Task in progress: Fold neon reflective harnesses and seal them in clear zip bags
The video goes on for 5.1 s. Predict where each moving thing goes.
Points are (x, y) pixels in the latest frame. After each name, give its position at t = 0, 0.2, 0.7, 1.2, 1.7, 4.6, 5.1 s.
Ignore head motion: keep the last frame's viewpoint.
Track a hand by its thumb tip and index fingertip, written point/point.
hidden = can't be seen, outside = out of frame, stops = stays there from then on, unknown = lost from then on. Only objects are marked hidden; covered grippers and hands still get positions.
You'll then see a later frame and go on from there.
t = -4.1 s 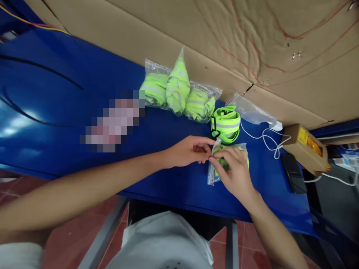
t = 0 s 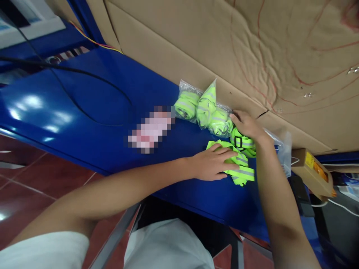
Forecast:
neon reflective harness: (233, 162) (233, 163) (221, 142) (222, 139) stops
neon reflective harness: (220, 122) (220, 122) (273, 141) (246, 150) (249, 153) hidden (241, 183)
clear zip bag: (222, 120) (221, 120) (274, 148) (242, 151) (244, 156) hidden (286, 150)
left hand: (226, 174)/(238, 168) (227, 175)/(238, 168) (239, 172)/(240, 162) (245, 159)/(234, 163) (233, 160)/(226, 169) (228, 172)/(233, 171) (235, 174)/(236, 168)
right hand: (229, 114)/(230, 111) (219, 122)/(227, 114) (264, 157)/(293, 157) (241, 167)/(242, 162) (230, 170)/(235, 168) unknown

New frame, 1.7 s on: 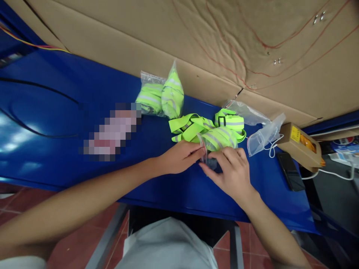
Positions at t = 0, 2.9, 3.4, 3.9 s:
neon reflective harness: (220, 140) hidden (217, 173) (215, 176)
clear zip bag: (216, 143) hidden (267, 128) (266, 132)
left hand: (205, 150)/(201, 161) (204, 164)/(210, 162) (209, 164)/(212, 157) (209, 174)/(215, 170)

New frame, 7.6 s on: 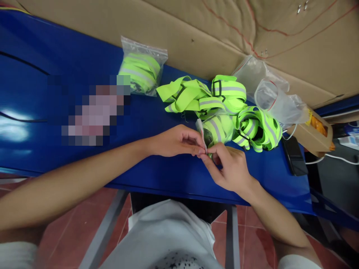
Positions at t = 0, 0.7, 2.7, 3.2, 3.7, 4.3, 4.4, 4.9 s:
neon reflective harness: (217, 129) (217, 128) hidden (225, 140) (202, 147) (203, 149) (203, 148) (213, 146)
clear zip bag: (214, 130) (213, 133) hidden hidden (295, 102) stops
left hand: (205, 155)/(203, 153) (203, 149)/(200, 131) (200, 125)/(210, 127) (200, 119)/(214, 124) (201, 122)/(202, 126) (203, 155)/(191, 156) (201, 151)/(188, 155) (208, 168)/(213, 165)
right hand: (204, 155)/(208, 157) (215, 149)/(218, 153) unknown

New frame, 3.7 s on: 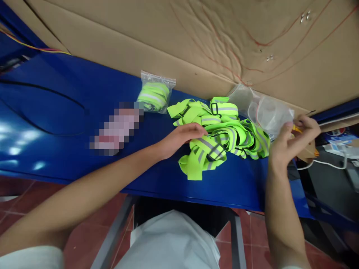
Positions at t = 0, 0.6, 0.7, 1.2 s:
neon reflective harness: (206, 153) (207, 156) (207, 155) (215, 153)
left hand: (206, 133)/(205, 137) (208, 161)/(198, 161) (206, 157)/(195, 160) (212, 171)/(216, 168)
right hand: (283, 127)/(297, 117) (220, 148)/(221, 132) (228, 144)/(230, 127) (234, 145)/(238, 134)

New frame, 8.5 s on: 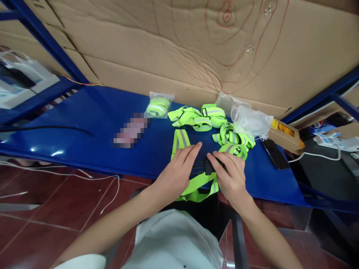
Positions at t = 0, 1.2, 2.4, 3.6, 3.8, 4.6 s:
neon reflective harness: (196, 173) (188, 219) (197, 144) (196, 149) (190, 143) (195, 154)
left hand: (181, 168)/(205, 143) (200, 260)/(203, 226) (193, 130)/(188, 140) (204, 137)/(203, 131) unknown
right hand: (216, 166)/(208, 156) outside/(186, 217) (222, 132)/(201, 129) (202, 138)/(203, 128) (197, 150)/(192, 141) (208, 135)/(202, 128)

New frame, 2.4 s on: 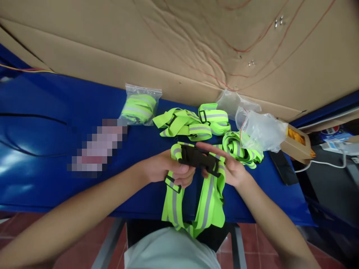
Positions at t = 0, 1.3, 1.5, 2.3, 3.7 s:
neon reflective harness: (196, 183) (193, 178) (186, 169) (193, 188) (202, 184)
left hand: (190, 171)/(182, 177) (205, 164)/(203, 149) unknown
right hand: (234, 164)/(201, 147) (202, 161)/(202, 143) (196, 183)/(187, 162) (213, 167)/(201, 146) (208, 168)/(208, 146)

